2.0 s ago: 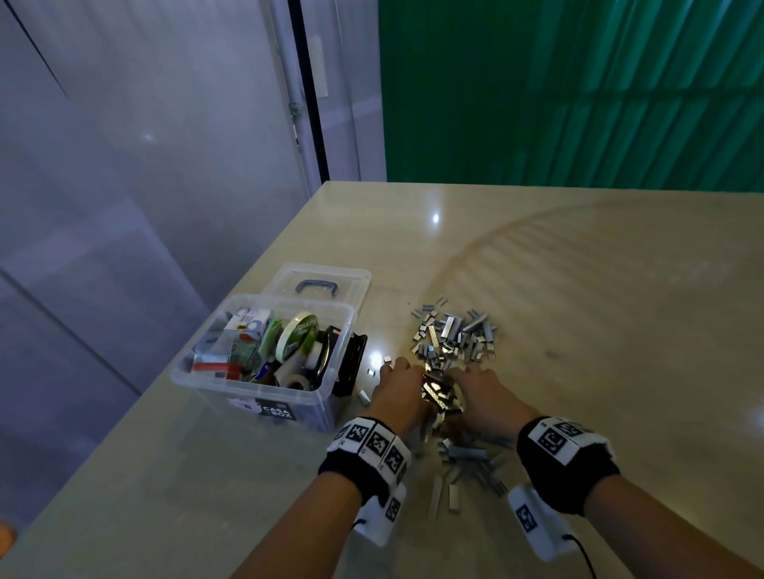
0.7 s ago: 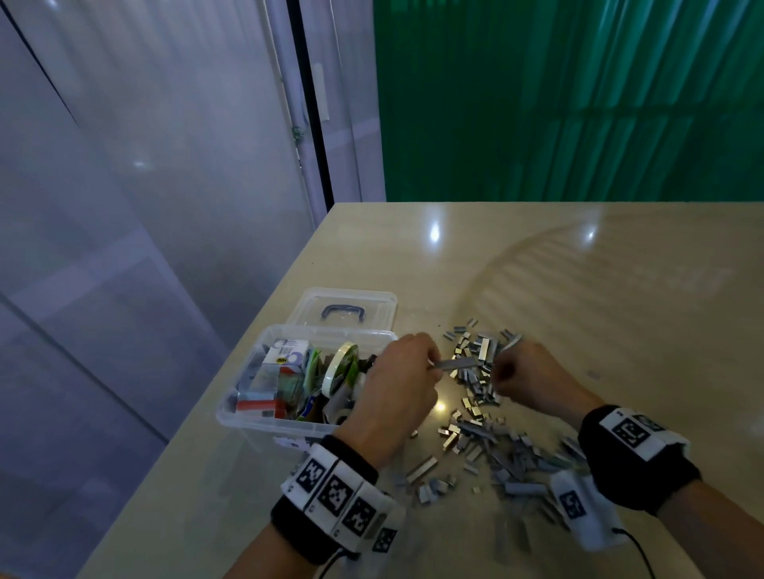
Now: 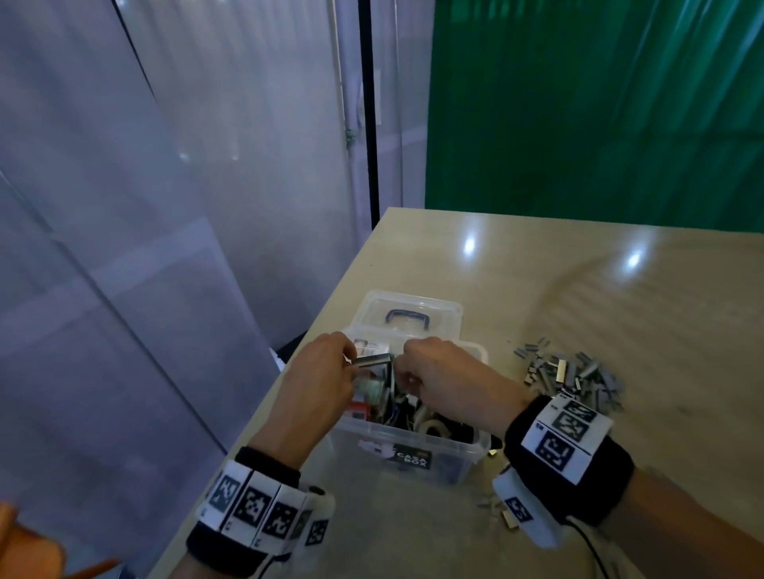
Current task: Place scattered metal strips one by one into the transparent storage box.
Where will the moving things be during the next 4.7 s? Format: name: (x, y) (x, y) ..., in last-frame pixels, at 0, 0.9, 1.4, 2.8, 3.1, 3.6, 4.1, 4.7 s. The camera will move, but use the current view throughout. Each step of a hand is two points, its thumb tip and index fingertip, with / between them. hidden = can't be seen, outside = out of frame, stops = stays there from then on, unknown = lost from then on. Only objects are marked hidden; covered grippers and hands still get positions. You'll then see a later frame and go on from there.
long silver staple strip: (372, 359) (388, 379) (403, 393) hidden hidden hidden hidden hidden
left hand: (353, 362)/(355, 357) (371, 379)/(374, 374) (381, 376)/(381, 371) (597, 439)/(589, 432) (569, 473)/(561, 440) (560, 465)/(557, 440) (559, 466)/(557, 444) (554, 454)/(550, 447)
right hand: (416, 382)/(408, 393) (403, 386)/(395, 374) (419, 394)/(400, 396) (612, 446)/(607, 435) (599, 472)/(590, 435) (589, 480)/(570, 446) (580, 461)/(578, 447) (576, 459)/(576, 442)

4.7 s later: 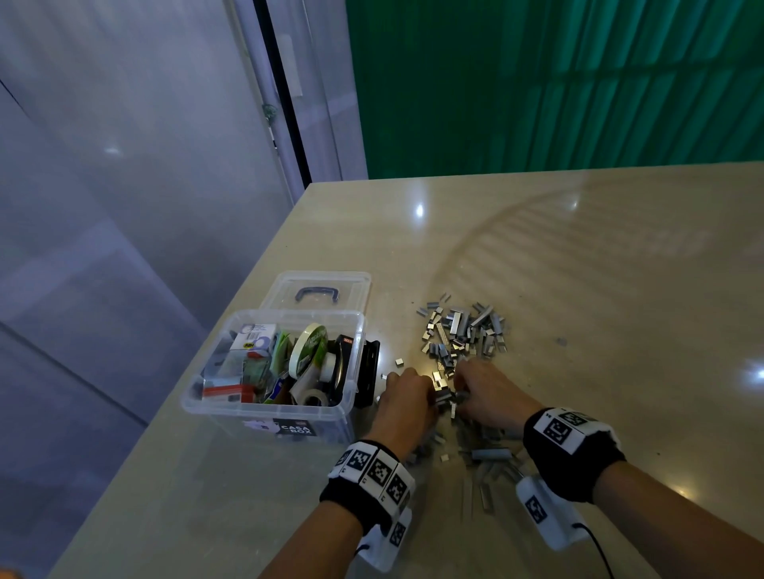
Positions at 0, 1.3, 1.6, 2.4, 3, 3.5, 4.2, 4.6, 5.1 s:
silver staple strip: (445, 396) (278, 370) (276, 365) (271, 353) hidden hidden hidden hidden hidden
left hand: (436, 401)/(435, 395) (251, 394)/(258, 392) (259, 386)/(273, 383) (256, 376)/(270, 373) (368, 340)/(378, 333) (469, 361)/(461, 343) (454, 350)/(448, 327) (445, 358)/(445, 349) (448, 374)/(451, 373)
right hand: (457, 402)/(457, 386) (293, 363)/(293, 368) (287, 371)/(285, 384) (273, 347)/(272, 352) (399, 332)/(400, 340) (496, 344)/(502, 352) (478, 358)/(471, 316) (490, 367)/(475, 348) (515, 377)/(499, 380)

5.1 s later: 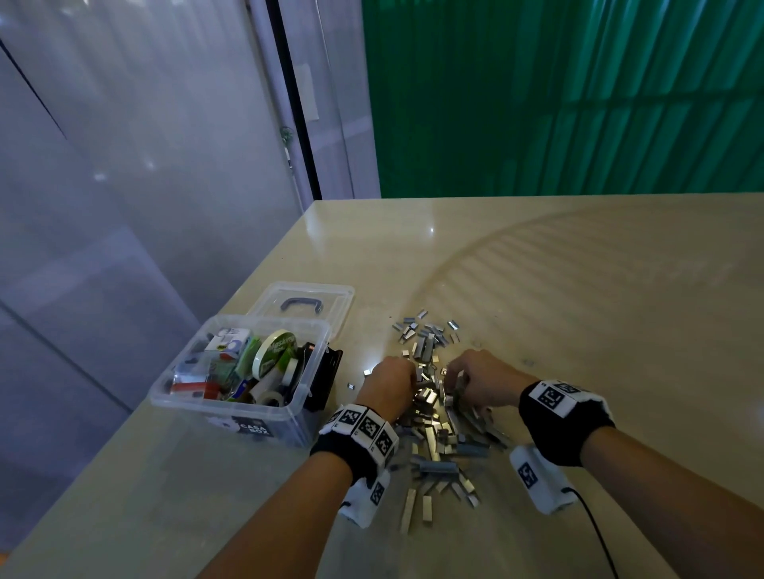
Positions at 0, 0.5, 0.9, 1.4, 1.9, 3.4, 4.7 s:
silver staple strip: hidden hidden (367, 349) (214, 370) hidden hidden hidden
long silver staple strip: hidden hidden (422, 351) (265, 330) (239, 349) hidden hidden
left hand: (408, 387)/(412, 386) (411, 368)/(410, 371) (358, 348)/(361, 346) (212, 372)/(219, 377) (213, 374)/(232, 376) (356, 349)/(362, 348) (416, 393)/(418, 389)
right hand: (470, 394)/(455, 395) (462, 382)/(454, 386) (446, 359)/(427, 352) (266, 334)/(261, 334) (246, 346)/(237, 347) (396, 361)/(395, 363) (447, 400)/(441, 402)

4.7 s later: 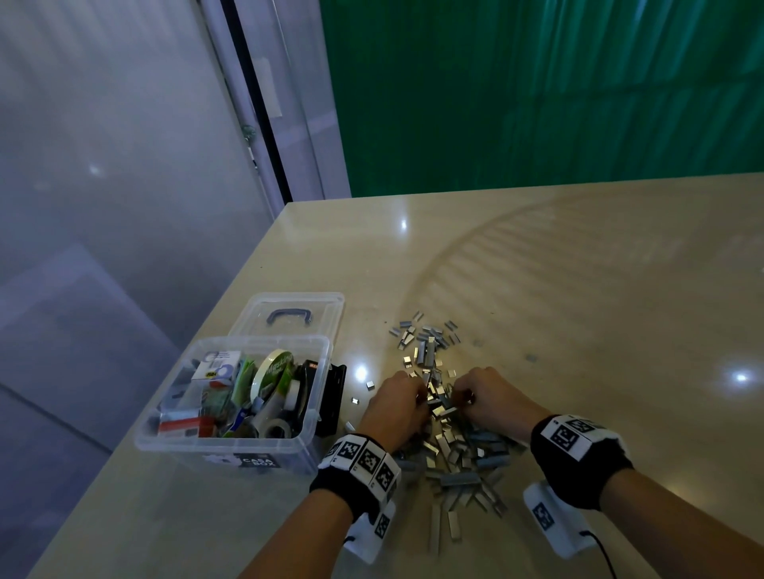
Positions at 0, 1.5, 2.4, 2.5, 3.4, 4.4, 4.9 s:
silver staple strip: hidden (231, 383) (210, 393) (207, 381) hidden hidden hidden
left hand: (426, 402)/(426, 397) (219, 417)/(239, 408) (202, 406)/(213, 413) (210, 402)/(215, 400) (241, 379)/(243, 374) (425, 431)/(408, 400) (427, 421)/(418, 399)
right hand: (459, 407)/(453, 409) (241, 382)/(228, 388) (223, 382)/(211, 385) (210, 377)/(198, 373) (273, 376)/(257, 386) (451, 404)/(449, 388) (435, 428)/(438, 395)

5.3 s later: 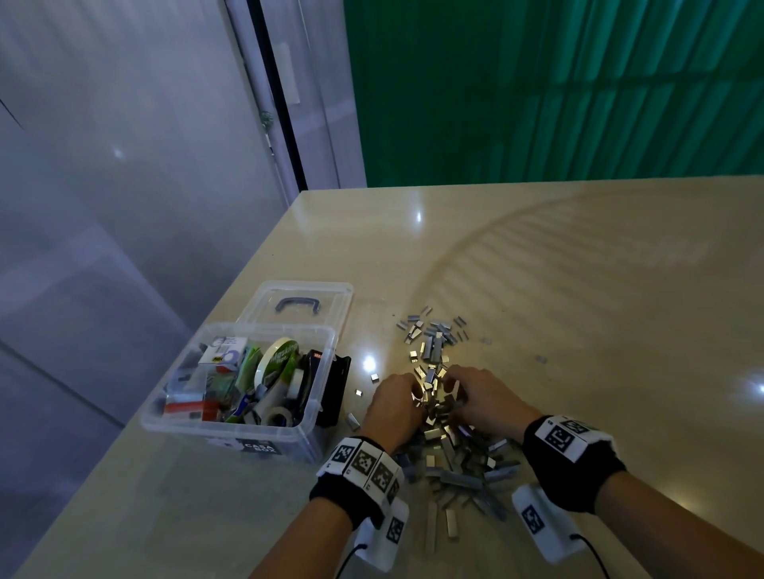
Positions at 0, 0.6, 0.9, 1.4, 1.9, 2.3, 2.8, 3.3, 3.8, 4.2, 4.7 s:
silver staple strip: hidden hidden (421, 382) (423, 376) (360, 368) (223, 370) (192, 379) (218, 378) (217, 381) (207, 383) hidden
small silver staple strip: hidden hidden hidden (431, 364) (380, 337) (251, 372) hidden hidden hidden hidden hidden
left hand: (425, 412)/(420, 398) (429, 413)/(423, 399) (434, 399)/(429, 379) (420, 389)/(410, 391) (353, 366)/(360, 349) (217, 367)/(217, 361) (187, 380)/(195, 372) (212, 379)/(215, 363) (219, 387)/(230, 375) (227, 386)/(228, 352) (237, 384)/(231, 355)
right hand: (449, 412)/(446, 394) (463, 402)/(458, 399) (459, 389)/(458, 385) (437, 358)/(437, 361) (382, 338)/(379, 330) (259, 365)/(256, 367) (235, 394)/(216, 401) (230, 370)/(225, 369) (245, 386)/(224, 402) (206, 378)/(206, 385) (216, 384)/(213, 384)

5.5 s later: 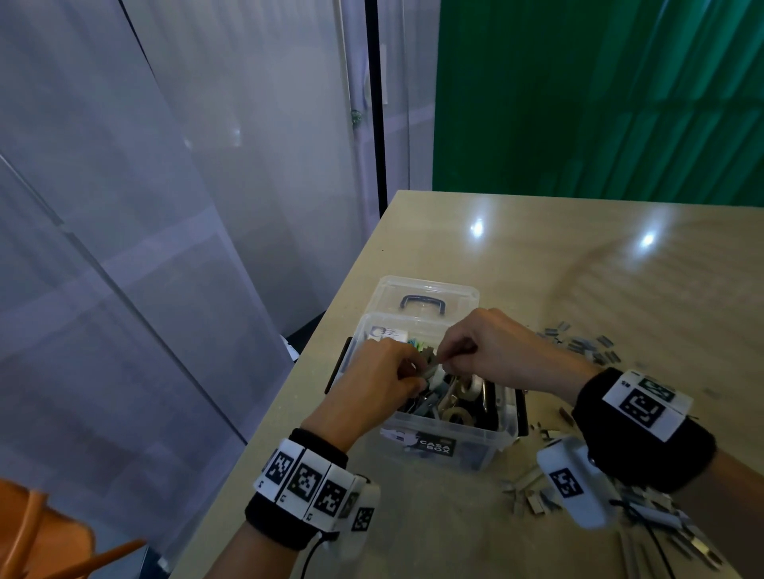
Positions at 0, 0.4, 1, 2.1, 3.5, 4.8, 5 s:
short silver staple strip: hidden hidden hidden hidden (658, 437) (648, 390) (617, 362)
left hand: (422, 380)/(426, 366) (496, 355)/(497, 346) (609, 452)/(596, 426) (590, 435)/(583, 420) (616, 435)/(616, 429) (666, 408)/(642, 401) (640, 391)/(617, 369)
right hand: (449, 365)/(437, 367) (524, 365)/(513, 366) (659, 455)/(641, 416) (664, 448)/(637, 441) (672, 442)/(664, 436) (643, 398)/(647, 393) (610, 367)/(618, 362)

